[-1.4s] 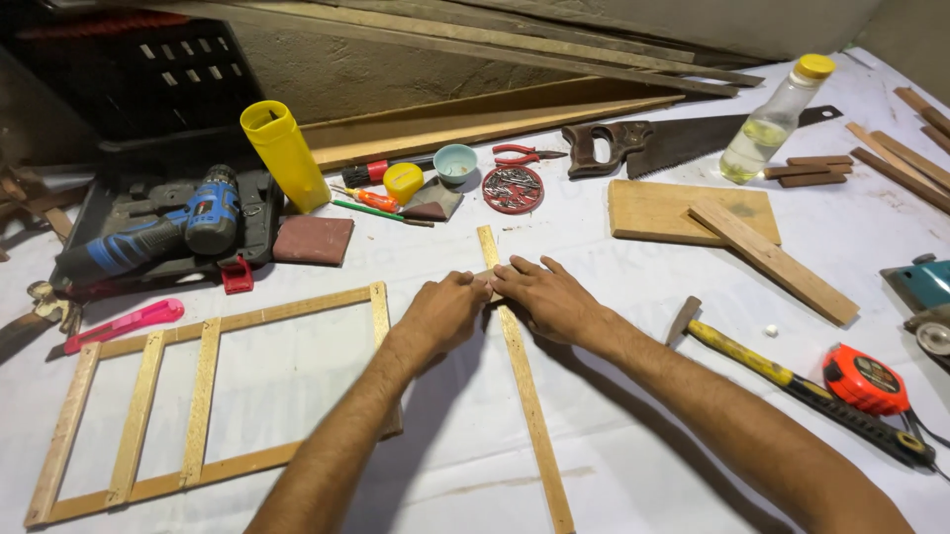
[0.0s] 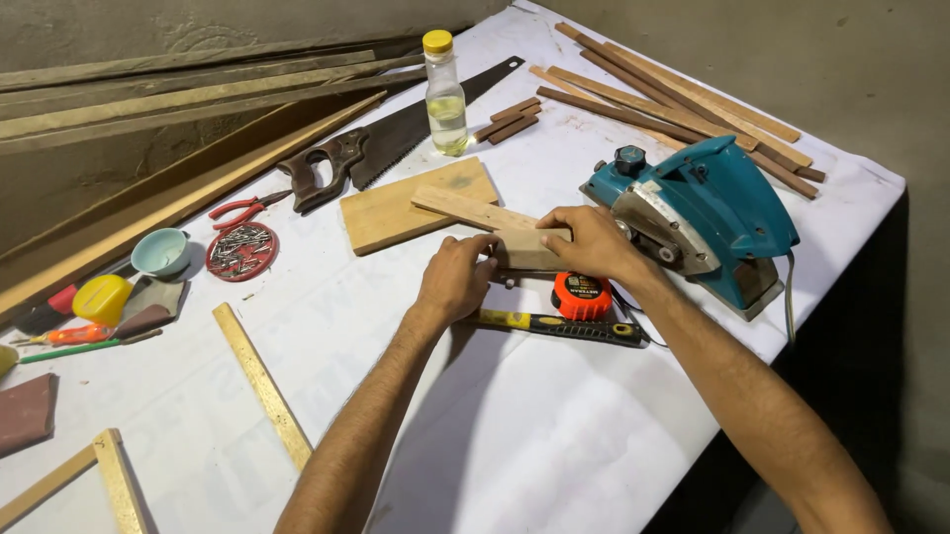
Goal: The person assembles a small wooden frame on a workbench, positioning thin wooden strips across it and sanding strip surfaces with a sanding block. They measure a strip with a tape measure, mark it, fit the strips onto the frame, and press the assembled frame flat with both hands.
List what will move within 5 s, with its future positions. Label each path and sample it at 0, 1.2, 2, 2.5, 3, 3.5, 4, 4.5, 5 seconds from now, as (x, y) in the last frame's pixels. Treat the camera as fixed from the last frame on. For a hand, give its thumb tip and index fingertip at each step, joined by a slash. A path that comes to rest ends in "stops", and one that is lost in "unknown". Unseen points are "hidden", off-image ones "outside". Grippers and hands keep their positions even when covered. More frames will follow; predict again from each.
long thin wooden strip: (276, 403) (325, 420) (272, 387) (284, 385) (270, 408) stops
orange tape measure: (582, 295) (582, 295) (582, 295) (582, 295) (582, 295) (582, 295) (595, 304) (415, 349) (212, 437)
left hand: (492, 265)/(496, 245) (185, 484)/(116, 486) (106, 513)/(74, 493) (141, 497)/(135, 489) (255, 404)/(241, 378) (530, 324)/(523, 302) (561, 303)/(560, 278) (378, 361)/(375, 348) (100, 513)/(82, 513)
right hand: (544, 242)/(542, 227) (290, 433)/(305, 369) (253, 414)/(225, 405) (260, 420)/(234, 408) (350, 369)/(332, 342) (557, 325)/(560, 277) (575, 335)/(596, 264) (404, 401)/(376, 333) (174, 480)/(168, 460)

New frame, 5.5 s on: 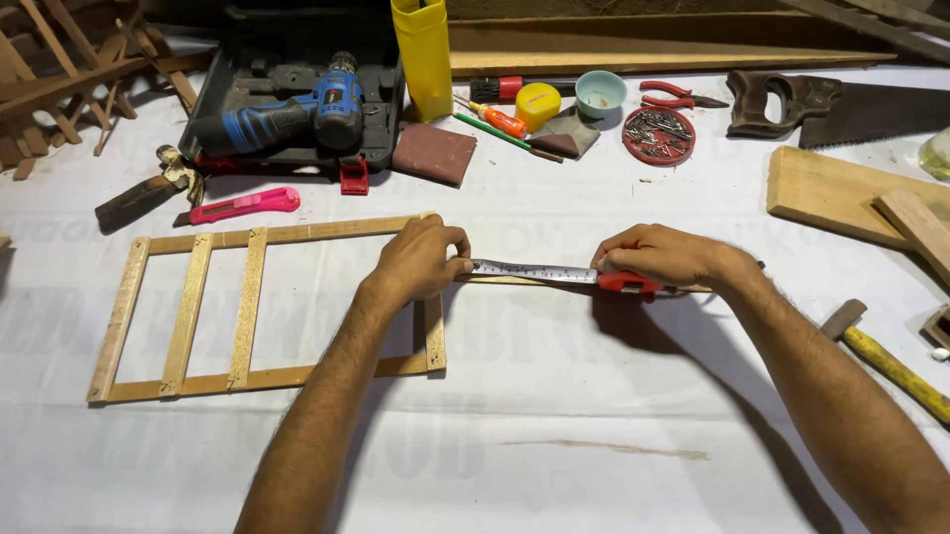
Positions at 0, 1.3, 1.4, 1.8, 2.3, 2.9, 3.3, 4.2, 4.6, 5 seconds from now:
long thin wooden strip: (537, 282) (537, 282) (537, 282) (537, 282) (537, 282) (537, 282) (537, 282) (537, 282) (537, 282) (584, 289)
orange tape measure: (628, 280) (804, 297) (810, 296) (823, 290) (826, 295) (946, 310) outside outside stops
left hand: (472, 271)/(461, 262) (642, 284)/(633, 278) (648, 286)/(638, 277) (643, 290)/(630, 282) (639, 291)/(626, 282) (793, 265)/(785, 258) outside (870, 307)/(884, 305) (613, 302)/(609, 280) (521, 302)/(521, 289)
right hand: (606, 261)/(597, 273) (806, 290)/(772, 287) (811, 289)/(773, 287) (818, 291)/(794, 289) (828, 297)/(799, 292) outside/(937, 299) outside (943, 361)/outside (663, 323)/(665, 291) (611, 312)/(607, 295)

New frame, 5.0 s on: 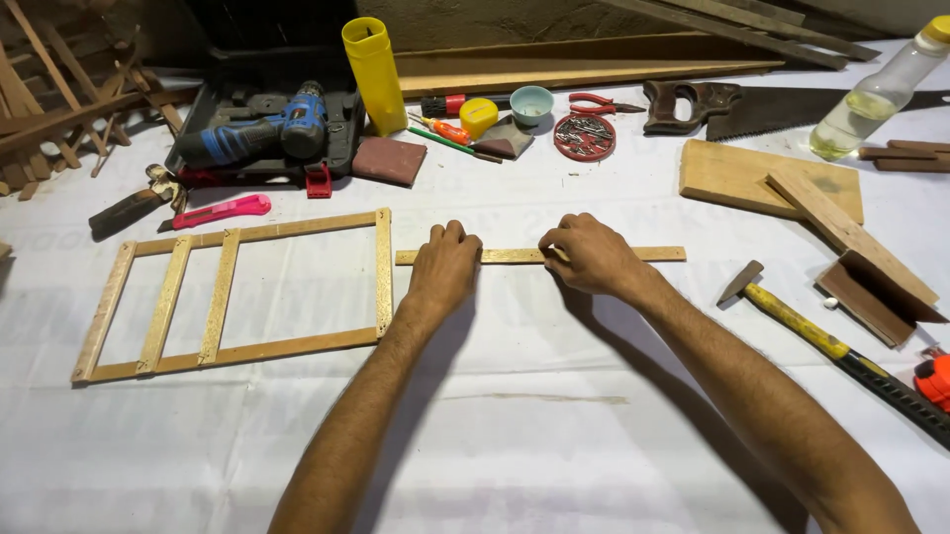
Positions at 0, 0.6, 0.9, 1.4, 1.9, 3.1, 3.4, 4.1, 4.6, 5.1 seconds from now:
long thin wooden strip: (534, 257) (576, 237) (569, 260) (564, 264) stops
small white chalk piece: (830, 301) (830, 301) (830, 301) (830, 301) (830, 301) (847, 318) (851, 322) (721, 242) (578, 232) (553, 243)
left hand: (473, 264)/(473, 253) (533, 193)/(532, 159) (554, 228)/(559, 205) (548, 245)/(548, 226) (548, 239)/(548, 218) (819, 301)/(814, 286) (824, 305)/(805, 291) (742, 250)/(738, 234) (544, 261)/(540, 223) (559, 278)/(536, 216)
right hand: (549, 263)/(546, 251) (566, 244)/(581, 235) (560, 248)/(580, 228) (552, 264)/(569, 244) (559, 253)/(573, 241) (888, 325)/(894, 316) (857, 326)/(867, 325) (744, 242)/(734, 249) (584, 226)/(581, 223) (557, 239)/(556, 232)

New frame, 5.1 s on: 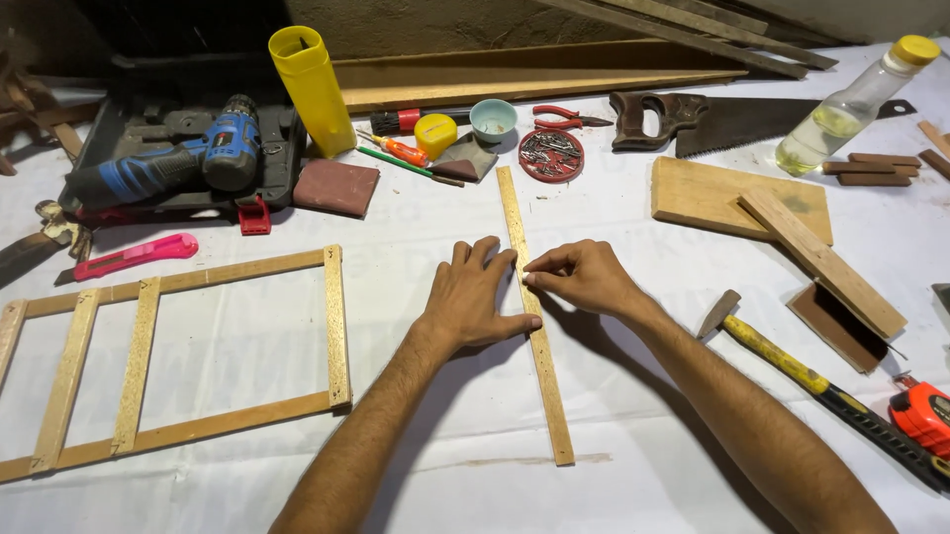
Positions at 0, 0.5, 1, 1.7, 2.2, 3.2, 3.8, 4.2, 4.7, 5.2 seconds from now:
small white chalk piece: (525, 277) (523, 281) (588, 282) (813, 339) (793, 325) (757, 300) stops
hammer with yellow and black handle: (821, 389) (821, 389) (821, 389) (821, 389) (790, 386) (646, 316) (658, 310) stops
maroon sandpaper pad: (335, 188) (335, 188) (335, 188) (335, 188) (335, 188) (335, 188) (335, 188) (335, 188) (347, 181) (365, 160)
left hand: (536, 328)/(507, 256) (535, 331)/(508, 259) (542, 326)/(513, 253) (754, 363)/(753, 320) (773, 357)/(758, 336) (537, 300)/(525, 275) (515, 225)/(503, 203) (413, 191)/(398, 167) (315, 197)/(319, 194) (303, 156)/(302, 154)
right hand: (531, 281)/(530, 271) (529, 283)/(529, 274) (600, 286)/(599, 277) (841, 350)/(848, 340) (790, 381)/(790, 345) (626, 304)/(634, 280) (549, 229)/(559, 207) (459, 208)/(467, 191) (358, 211)/(368, 191) (391, 200)/(404, 143)

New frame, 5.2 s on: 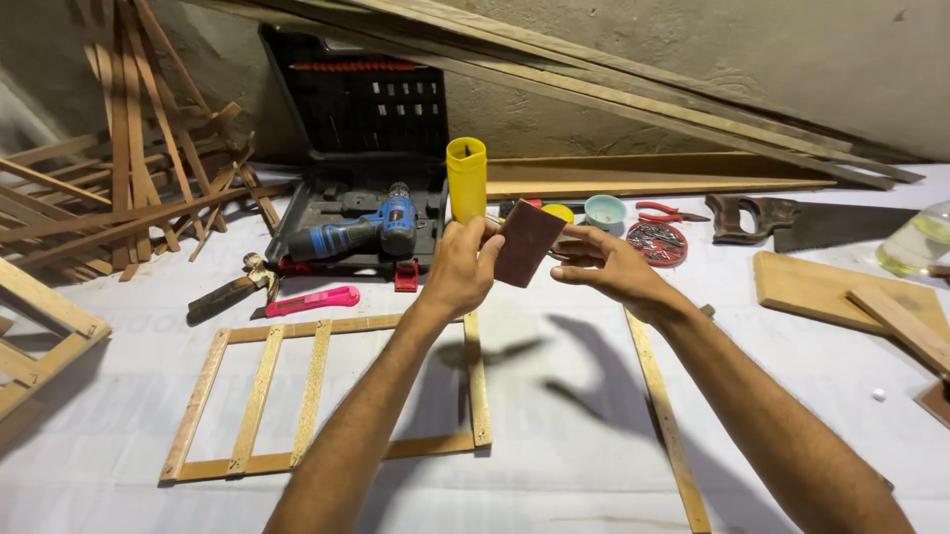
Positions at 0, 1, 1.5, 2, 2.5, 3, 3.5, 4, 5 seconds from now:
maroon sandpaper pad: (525, 243) (687, 303) (638, 385) (641, 373) (641, 392) (625, 359) (622, 337) (645, 403) (572, 331)
left hand: (500, 238)/(496, 236) (708, 337)/(672, 281) (662, 419)/(642, 346) (648, 404)/(639, 361) (642, 430)/(634, 387) (626, 386)/(626, 347) (624, 365)/(624, 331) (643, 433)/(641, 393) (552, 316)/(540, 315)
right hand: (556, 275)/(560, 233) (730, 354)/(736, 336) (711, 409)/(663, 376) (684, 405)/(660, 364) (690, 427)/(658, 382) (673, 393)/(636, 353) (666, 368)/(636, 334) (687, 442)/(661, 393) (596, 326)/(597, 320)

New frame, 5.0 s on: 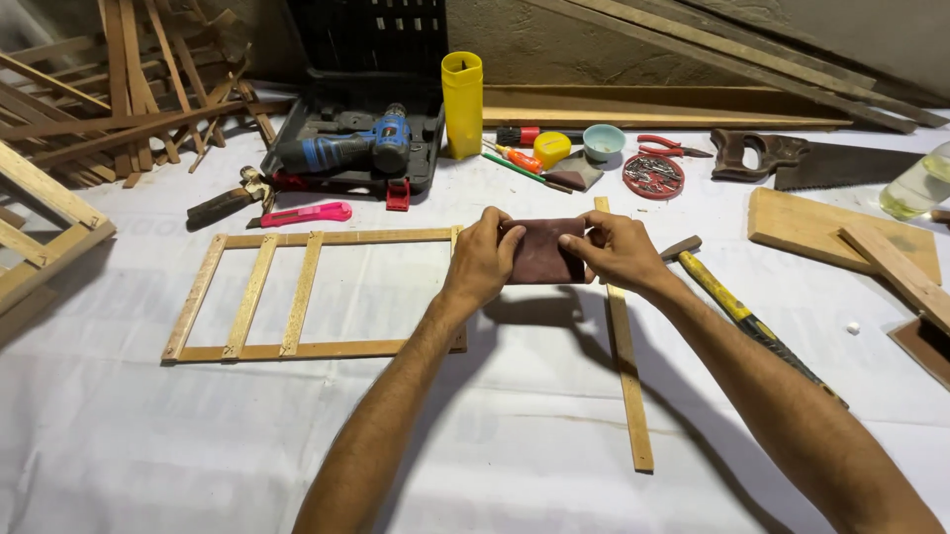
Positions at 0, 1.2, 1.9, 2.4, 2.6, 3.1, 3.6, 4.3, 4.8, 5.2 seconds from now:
long thin wooden strip: (619, 323) (619, 323) (619, 323) (619, 323) (695, 314) (691, 299) (713, 314) (826, 309) (820, 334) (682, 318)
maroon sandpaper pad: (545, 251) (518, 211) stops
ladder-like wooden frame: (322, 294) (320, 293) (426, 291) (513, 302) (511, 306) (508, 310) (502, 316) stops
left hand: (521, 229)/(510, 228) (345, 262)/(310, 232) (411, 299)/(387, 281) (495, 308)/(470, 281) (490, 312)/(469, 288) (491, 322)/(470, 299) (568, 309)/(538, 276) (653, 337)/(619, 343) stops
right hand: (564, 242)/(567, 238) (453, 258)/(466, 260) (554, 308)/(569, 275) (651, 321)/(664, 290) (658, 308)/(677, 292) (653, 300)/(662, 302) (693, 316)/(713, 305) (811, 312)/(820, 307) (799, 338)/(798, 329) (680, 327)/(681, 313)

